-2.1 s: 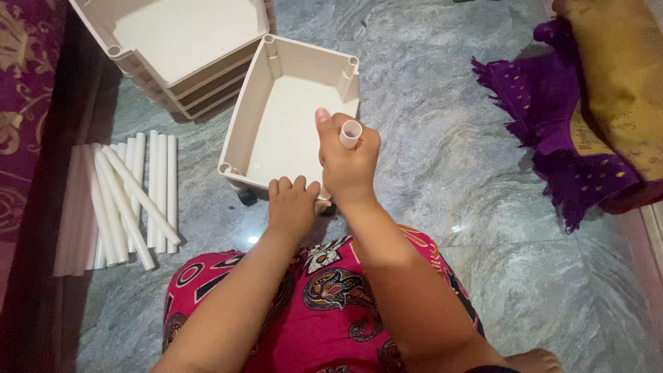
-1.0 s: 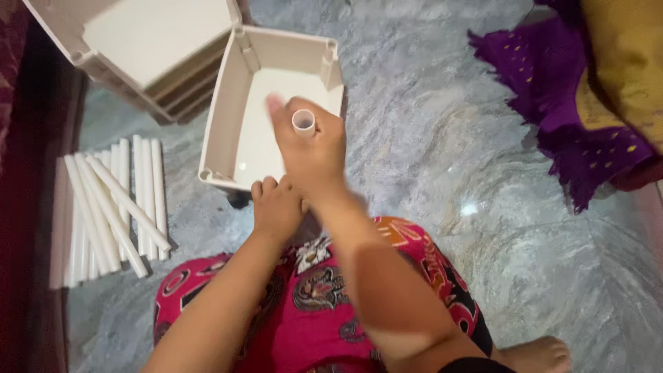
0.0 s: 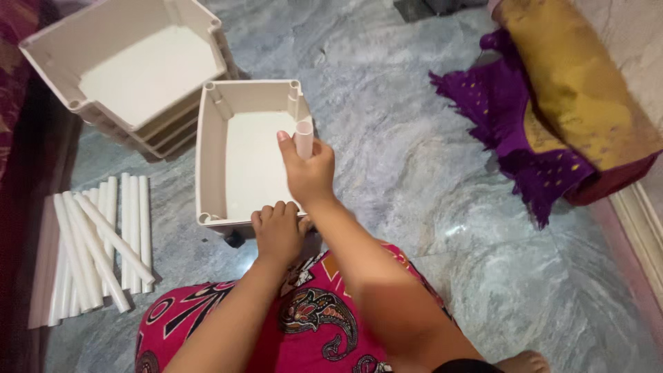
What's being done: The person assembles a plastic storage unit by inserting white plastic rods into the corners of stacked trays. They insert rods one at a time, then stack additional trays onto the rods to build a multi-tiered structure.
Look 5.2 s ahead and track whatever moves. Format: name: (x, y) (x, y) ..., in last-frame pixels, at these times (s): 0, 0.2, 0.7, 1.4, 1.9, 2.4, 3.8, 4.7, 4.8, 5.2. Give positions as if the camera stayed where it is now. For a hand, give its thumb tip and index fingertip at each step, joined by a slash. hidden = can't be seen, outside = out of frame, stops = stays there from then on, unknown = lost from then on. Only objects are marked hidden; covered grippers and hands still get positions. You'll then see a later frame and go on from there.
white plastic tray with wheels: (254, 155) (257, 155) (259, 173) (260, 161) (260, 161) (260, 161) (260, 161) (280, 169) (277, 169) (259, 168)
white plastic rod: (305, 157) (315, 169) (310, 212) (359, 142) stops
white plastic rod: (115, 237) (115, 237) (115, 237) (115, 237) (115, 237) (123, 241) (250, 143) (315, 178) (313, 185) (298, 188)
left hand: (305, 222)/(294, 213) (304, 216)/(295, 199) (263, 219)/(252, 199) (151, 240)/(137, 222) (119, 262)/(106, 249) (126, 270)/(113, 252) (230, 237)/(232, 219) (288, 250)/(285, 234) (289, 248)/(287, 234) (285, 244)/(284, 233)
right hand: (283, 137)/(285, 155) (287, 142)/(299, 162) (286, 130)/(299, 133) (107, 239)/(101, 211) (104, 264)/(101, 245) (130, 269)/(129, 250) (225, 207)/(225, 184) (295, 233)/(293, 211) (295, 237)/(293, 215) (287, 235)/(284, 218)

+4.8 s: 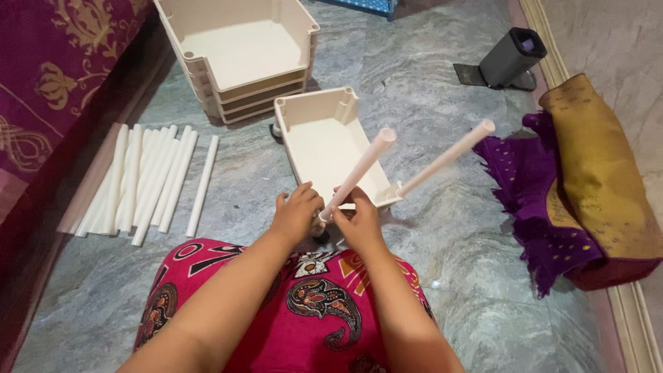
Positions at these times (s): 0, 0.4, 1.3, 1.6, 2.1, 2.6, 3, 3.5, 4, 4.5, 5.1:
white plastic tray with wheels: (331, 151) (316, 146) (314, 141) (317, 140) (317, 141) (315, 144) (317, 143) (316, 147) (318, 139) (318, 143) (322, 145)
white plastic rod: (357, 174) (344, 173) (336, 171) (330, 177) (338, 173) (345, 170) (348, 173) (356, 167) (356, 170) (354, 165) (347, 171)
left hand: (318, 223)/(320, 210) (314, 219)/(317, 209) (318, 220)/(318, 205) (319, 223)/(317, 208) (320, 222)/(321, 208) (322, 223)/(322, 211) (326, 224)/(326, 212) (326, 227)/(327, 214) (329, 224)/(328, 212) stops
right hand: (333, 208)/(337, 190) (327, 204)/(329, 190) (322, 138)/(335, 165) (315, 139)/(321, 165) (328, 147)/(345, 174) (345, 181)/(349, 183) (341, 157)/(356, 182) (337, 181)/(344, 177) (353, 132)/(347, 164) (352, 169)/(364, 175) (349, 135)/(355, 162)

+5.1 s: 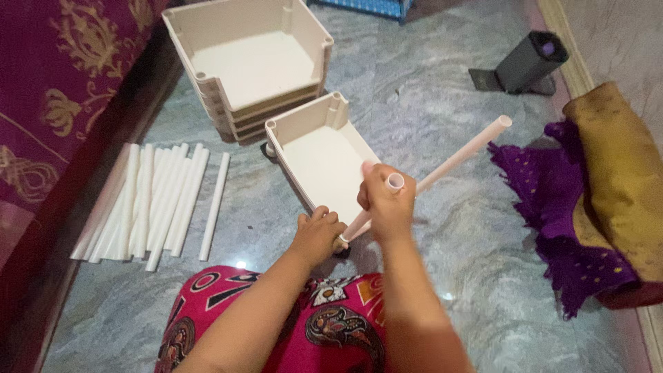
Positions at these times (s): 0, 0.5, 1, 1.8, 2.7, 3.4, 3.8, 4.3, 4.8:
white plastic tray with wheels: (334, 164) (335, 162) (333, 163) (331, 167) (306, 177) (317, 177) (322, 175) (325, 172) (335, 172)
white plastic rod: (370, 210) (380, 211) (382, 210) (387, 212) (406, 187) (457, 132) stops
left hand: (344, 250)/(343, 235) (344, 242)/(347, 232) (347, 246)/(349, 234) (352, 244)/(351, 235) (328, 232)/(330, 203) (245, 200)/(250, 188) (249, 223)/(262, 204) (272, 228)/(279, 218) (298, 231)/(304, 224)
right hand: (368, 164)/(374, 192) (381, 177)/(386, 205) (380, 208)/(382, 210) (382, 172)/(387, 203) (404, 168)/(436, 153) (295, 211)/(299, 206) (313, 211)/(316, 208) (333, 212)/(334, 207) (354, 209)/(353, 204)

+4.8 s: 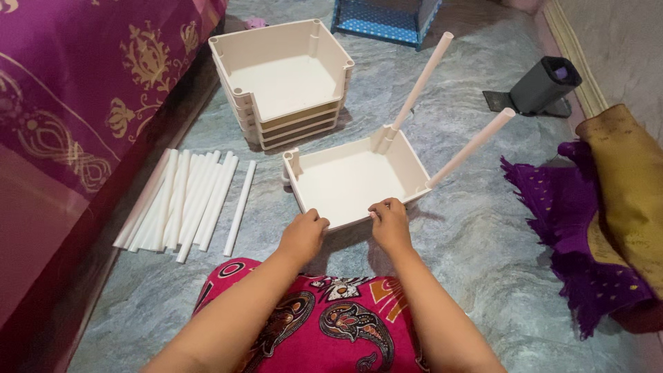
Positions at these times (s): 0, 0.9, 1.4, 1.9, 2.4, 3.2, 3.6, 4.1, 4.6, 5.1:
white plastic rod: (239, 207) (239, 207) (239, 185) (255, 155) (353, 174) (376, 235) (361, 243) (359, 239) (372, 214) (376, 215)
left hand: (320, 232)/(326, 226) (237, 221)/(229, 220) (241, 237)/(230, 231) (252, 216)/(246, 203) (307, 241)/(317, 212) (334, 256)/(334, 246) (340, 257)/(340, 242) (340, 252)/(341, 240) (341, 255)/(340, 243) (344, 251)/(344, 236)
right hand: (372, 215)/(371, 210) (247, 222)/(245, 207) (248, 239)/(249, 229) (250, 186)/(258, 179) (336, 174)/(343, 191) (349, 228)/(355, 245) (338, 238)/(348, 254) (336, 237)/(345, 253) (348, 224)/(360, 238) (345, 217)/(357, 229)

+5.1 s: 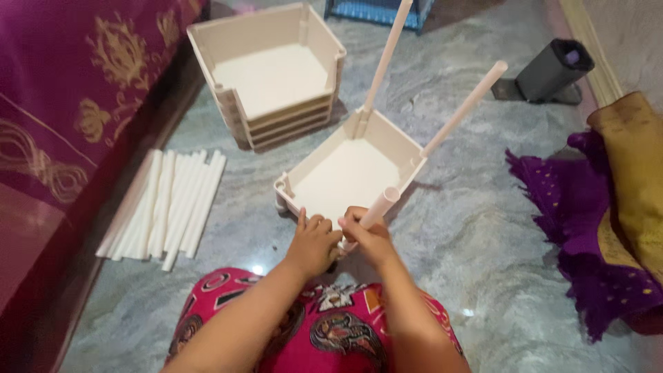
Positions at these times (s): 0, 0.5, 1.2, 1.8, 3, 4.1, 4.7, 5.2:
white plastic rod: (369, 220) (367, 218) (363, 217) (363, 206) (360, 221) (367, 220) (371, 219) (374, 222)
right hand: (338, 219)/(351, 232) (357, 191)/(371, 217) (353, 209)/(352, 222) (363, 172)/(355, 193) (347, 184)/(351, 183) (359, 191)/(355, 210) (372, 178)/(370, 204) (368, 203)/(362, 205)

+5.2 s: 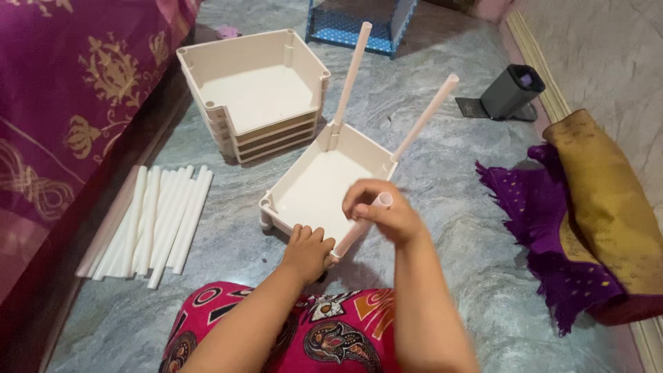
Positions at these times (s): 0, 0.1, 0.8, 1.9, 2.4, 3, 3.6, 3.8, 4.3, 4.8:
white plastic tray with wheels: (328, 189) (330, 185) (329, 183) (322, 185) (318, 189) (325, 191) (329, 207) (321, 210) (297, 202) (304, 198)
white plastic rod: (359, 228) (359, 224) (360, 225) (362, 208) (351, 222) (422, 221) stops
left hand: (335, 260)/(330, 246) (336, 261)/(331, 248) (336, 258)/(331, 247) (329, 256)/(327, 247) (331, 263)/(328, 243) (279, 226)/(276, 222) (307, 280)/(306, 261) (303, 288)/(302, 270) (300, 277)/(306, 264) (325, 266)/(328, 254)
right hand: (354, 209)/(348, 211) (356, 208)/(341, 208) (366, 173)/(362, 194) (371, 169)/(362, 184) (343, 188)/(351, 188) (336, 241)/(341, 241) (379, 247)/(382, 243) (378, 245)/(387, 235) (364, 228)/(384, 215) (358, 232)/(383, 218)

